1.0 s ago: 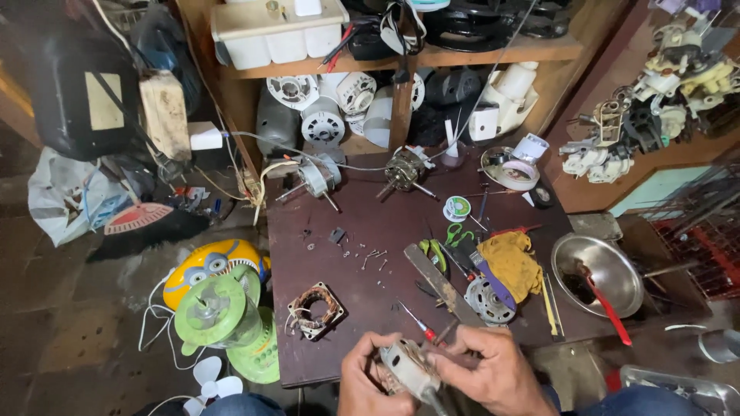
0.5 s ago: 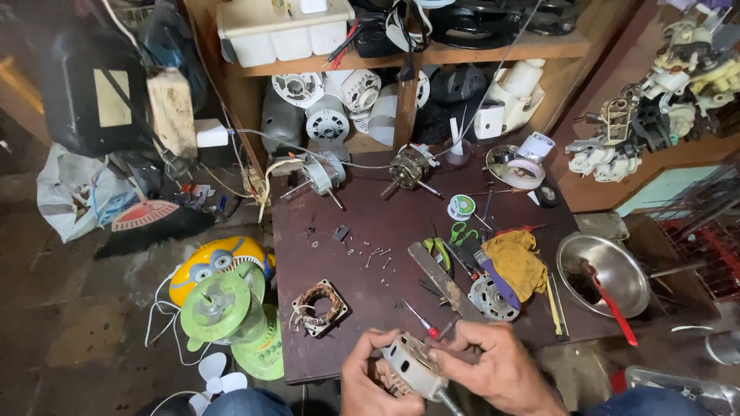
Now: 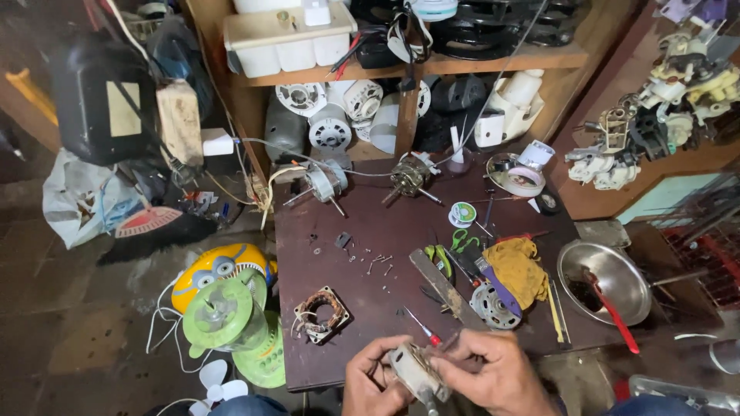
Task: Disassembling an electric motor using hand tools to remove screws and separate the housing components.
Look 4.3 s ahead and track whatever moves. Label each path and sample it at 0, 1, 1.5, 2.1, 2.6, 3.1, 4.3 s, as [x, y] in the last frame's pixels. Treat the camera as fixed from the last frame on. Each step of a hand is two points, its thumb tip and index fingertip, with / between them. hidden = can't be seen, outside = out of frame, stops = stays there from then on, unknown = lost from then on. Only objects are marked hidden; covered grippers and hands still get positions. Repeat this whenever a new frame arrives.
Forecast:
small brown piece of sandpaper: [447, 343] [443, 347] [450, 345] [456, 338] [461, 343] stops
left hand: [412, 375]/[412, 341] [402, 362]/[393, 326] [424, 378]/[410, 339] [423, 383]/[404, 339] [415, 368]/[397, 343] [426, 379]/[415, 338] [400, 369]/[396, 334]
right hand: [436, 356]/[456, 372] [436, 353]/[435, 358] [450, 353]/[449, 355] [447, 357]/[474, 379] [439, 360]/[452, 377] [451, 354]/[472, 374] [449, 355]/[468, 370]

